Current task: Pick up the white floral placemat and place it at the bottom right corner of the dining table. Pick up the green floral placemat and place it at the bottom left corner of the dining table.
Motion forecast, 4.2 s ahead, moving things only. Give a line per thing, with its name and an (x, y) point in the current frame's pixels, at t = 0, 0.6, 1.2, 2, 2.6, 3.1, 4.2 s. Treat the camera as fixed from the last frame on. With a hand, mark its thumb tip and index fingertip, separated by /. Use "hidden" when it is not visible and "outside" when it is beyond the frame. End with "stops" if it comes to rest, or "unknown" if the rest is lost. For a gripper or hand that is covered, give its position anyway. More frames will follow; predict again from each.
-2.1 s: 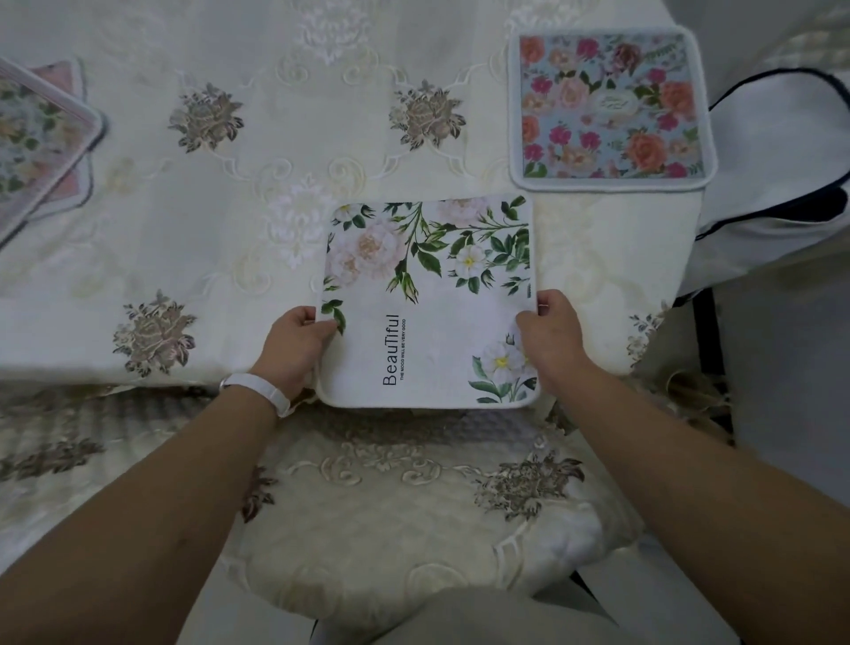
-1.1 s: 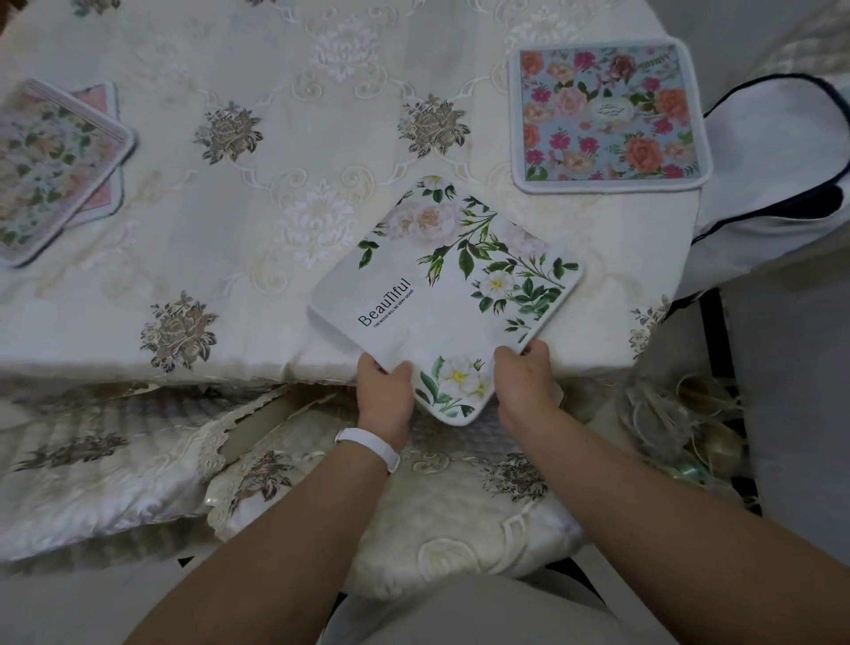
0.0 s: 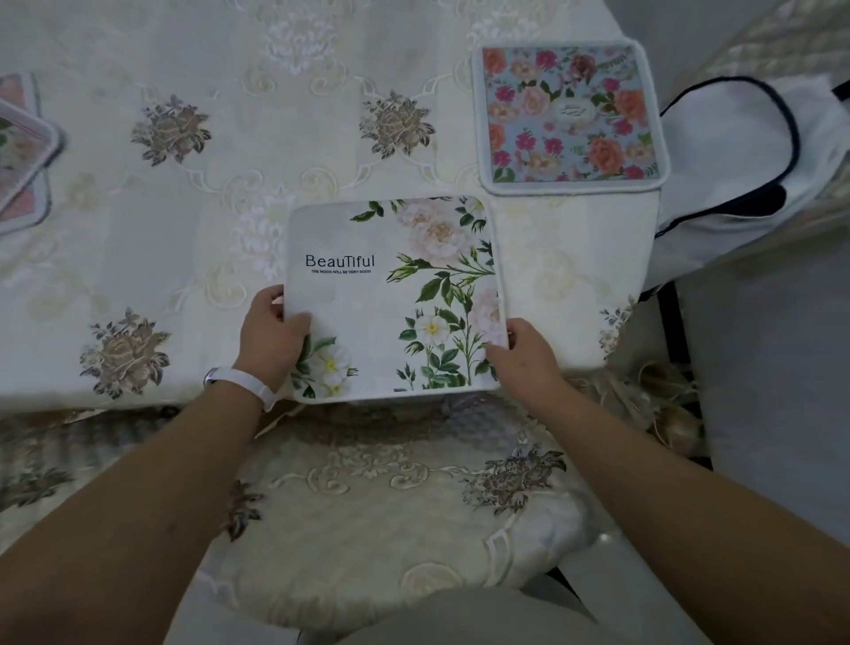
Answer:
white floral placemat with 'Beautiful' lettering: (394, 298) (395, 295) (395, 283) (388, 262) stops
left hand: (304, 312)/(290, 291) (322, 407)/(296, 338) (318, 388)/(292, 336) (168, 503)/(145, 456) outside outside outside
right hand: (489, 345)/(492, 335) (480, 389)/(490, 329) (479, 381)/(488, 336) (317, 393)/(310, 361) outside outside outside

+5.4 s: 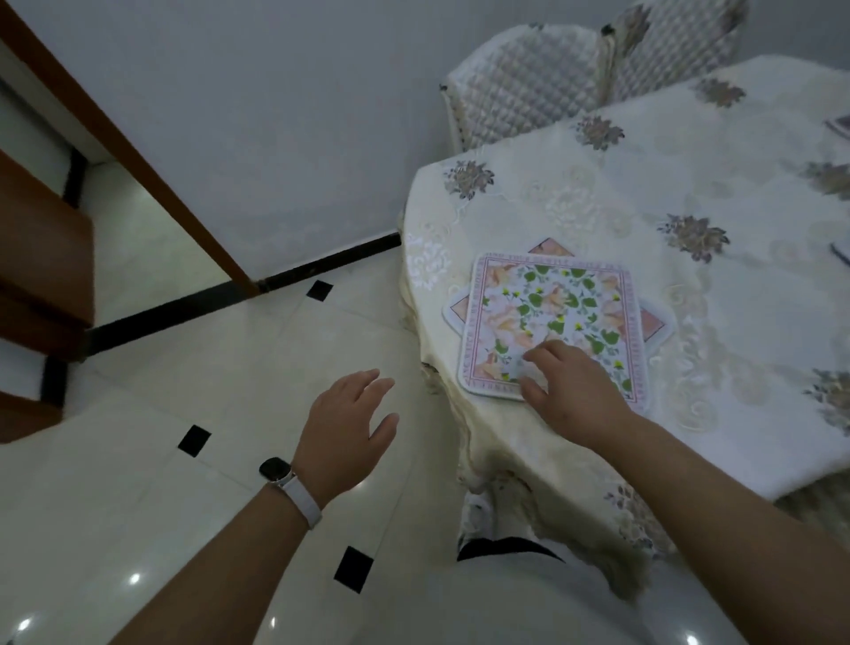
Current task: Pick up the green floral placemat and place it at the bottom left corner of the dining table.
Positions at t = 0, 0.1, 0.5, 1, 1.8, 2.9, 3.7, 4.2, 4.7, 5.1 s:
green-leaf floral placemat with lettered border: (552, 328) (552, 328) (552, 328) (546, 332) (549, 335) (354, 184) (322, 117) (382, 59) (430, 35) (466, 24)
left hand: (394, 414)/(388, 385) (406, 383)/(401, 359) (438, 342)/(442, 321) (466, 322)/(474, 321) (476, 318)/(485, 306) (275, 185)/(279, 174) (252, 107)/(254, 94) (321, 36)/(324, 22) (375, 10)/(379, 3) (422, 0)/outside
right hand: (522, 378)/(526, 356) (528, 356)/(530, 337) (573, 338)/(582, 326) (623, 370)/(641, 369) (626, 368)/(627, 355) (394, 186)/(392, 175) (358, 112)/(355, 102) (416, 57)/(416, 49) (449, 34)/(448, 17) (466, 21)/(468, 6)

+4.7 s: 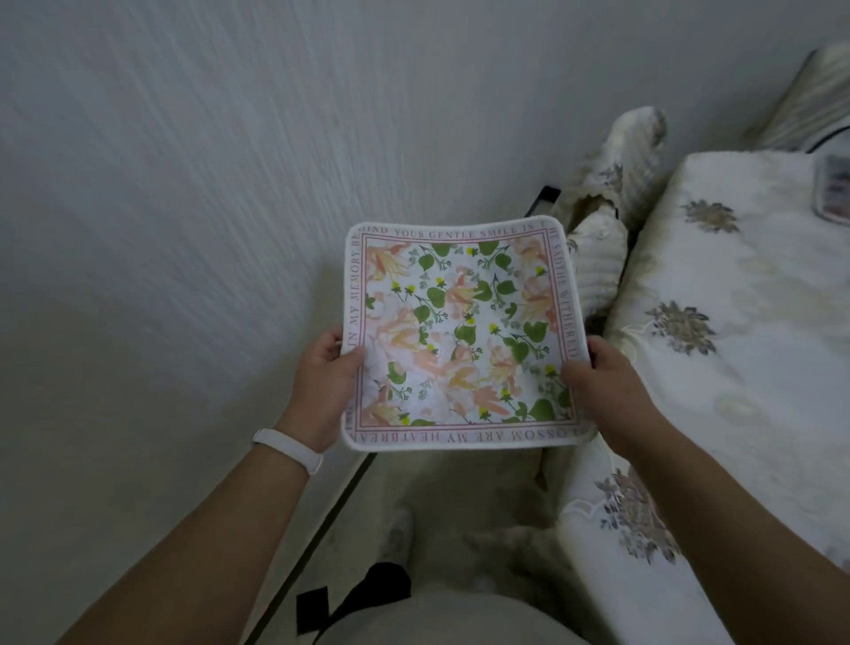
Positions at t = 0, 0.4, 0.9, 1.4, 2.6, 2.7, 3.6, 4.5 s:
green-leaf floral placemat with lettered border: (464, 335) (488, 281) (558, 226) (655, 180) (776, 174) (780, 171) (761, 170) (743, 224)
left hand: (362, 348)/(367, 336) (403, 278)/(410, 267) (480, 212)/(489, 205) (585, 153)/(595, 149) (740, 139)/(750, 138) (744, 134)/(754, 132) (755, 140)/(764, 141) (713, 192)/(722, 197)
right hand: (561, 364)/(552, 344) (569, 329)/(566, 310) (619, 282)/(623, 268) (700, 242)/(707, 231) (768, 232)/(777, 222) (769, 229)/(778, 219) (721, 211)/(728, 204) (692, 247)/(698, 251)

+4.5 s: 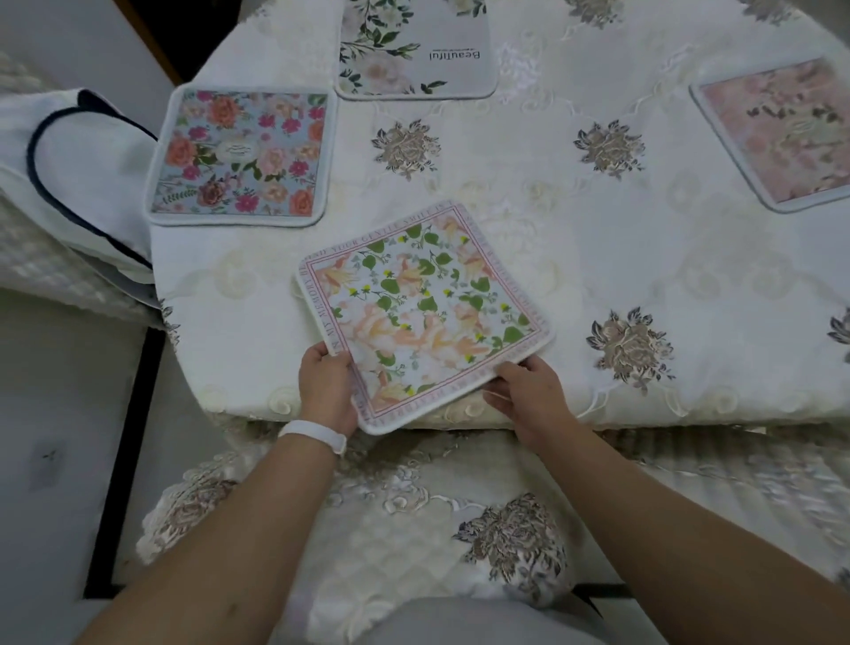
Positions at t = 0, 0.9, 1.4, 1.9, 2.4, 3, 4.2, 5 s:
green-leaf floral placemat with lettered border: (422, 311) (455, 318) (426, 308) (411, 320) (411, 319) (412, 318) (400, 313) (400, 313)
left hand: (347, 359)/(345, 344) (346, 289)/(346, 283) (318, 327)/(317, 331) (312, 371)/(299, 344) (327, 421)/(314, 360) (323, 421)/(320, 358) (446, 359)/(435, 317) (732, 410)/(694, 374)
right hand: (497, 367)/(495, 357) (520, 372)/(524, 355) (511, 333)/(506, 316) (492, 342)/(504, 317) (482, 422)/(497, 362) (480, 420)/(494, 357) (599, 341)/(592, 309) (832, 405)/(808, 363)

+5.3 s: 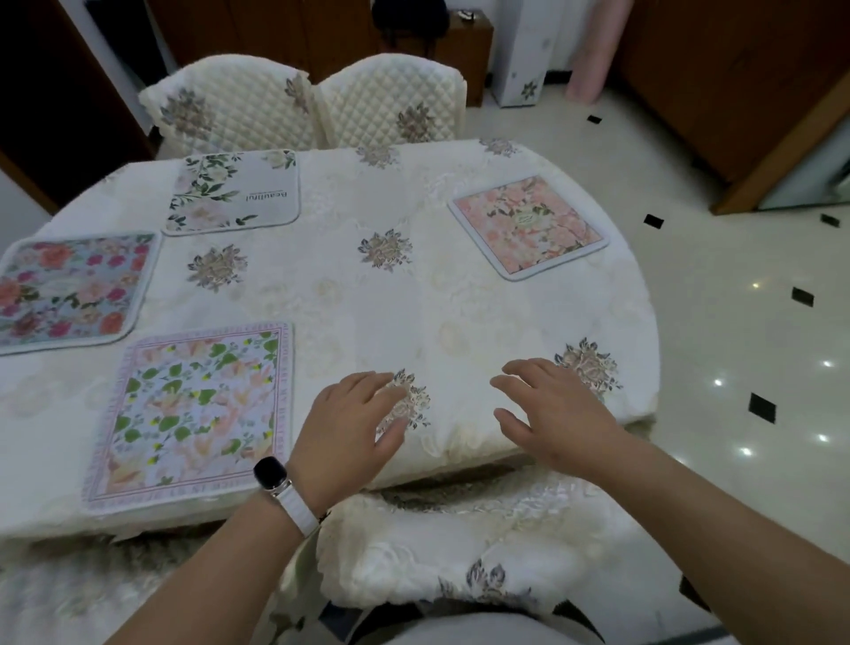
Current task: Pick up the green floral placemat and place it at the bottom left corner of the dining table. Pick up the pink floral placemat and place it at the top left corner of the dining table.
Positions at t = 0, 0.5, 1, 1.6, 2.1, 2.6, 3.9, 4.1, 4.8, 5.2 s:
pink floral placemat: (529, 225) (529, 225) (529, 225) (529, 225) (529, 225) (529, 225) (529, 226) (523, 235) (518, 243) (520, 236)
left hand: (400, 420)/(401, 397) (519, 393)/(514, 371) (768, 341)/(742, 324) (735, 253)/(706, 250) (692, 180)/(676, 176) (683, 149)/(661, 147) (576, 231)/(561, 236) (572, 240)/(560, 248) (558, 252)/(556, 260) (563, 245)/(558, 244)
right hand: (501, 412)/(497, 384) (604, 381)/(590, 358) (817, 338)/(789, 318) (812, 259)/(791, 246) (762, 163)/(744, 157) (713, 133)/(691, 131) (564, 155)/(545, 161) (543, 167)/(525, 172) (512, 175)/(505, 180) (519, 171)/(517, 172)

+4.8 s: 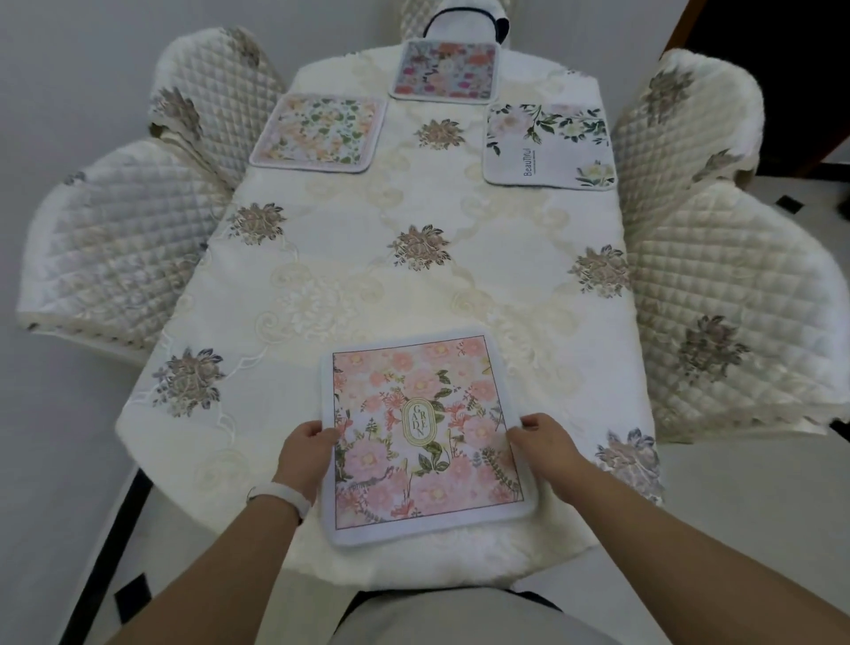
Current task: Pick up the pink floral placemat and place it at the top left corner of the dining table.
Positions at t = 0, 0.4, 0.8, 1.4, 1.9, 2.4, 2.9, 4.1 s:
pink floral placemat: (422, 431) (422, 429) (466, 418) (662, 469) outside outside outside (732, 252)
left hand: (338, 430)/(336, 430) (342, 440)/(344, 430) (384, 403)/(388, 391) (574, 428)/(578, 419) (835, 498)/(840, 490) outside outside (802, 293)/(776, 298)
right hand: (512, 432)/(516, 428) (513, 441)/(506, 433) (555, 455)/(551, 444) (820, 590)/(824, 564) outside outside outside (803, 177)/(808, 166)

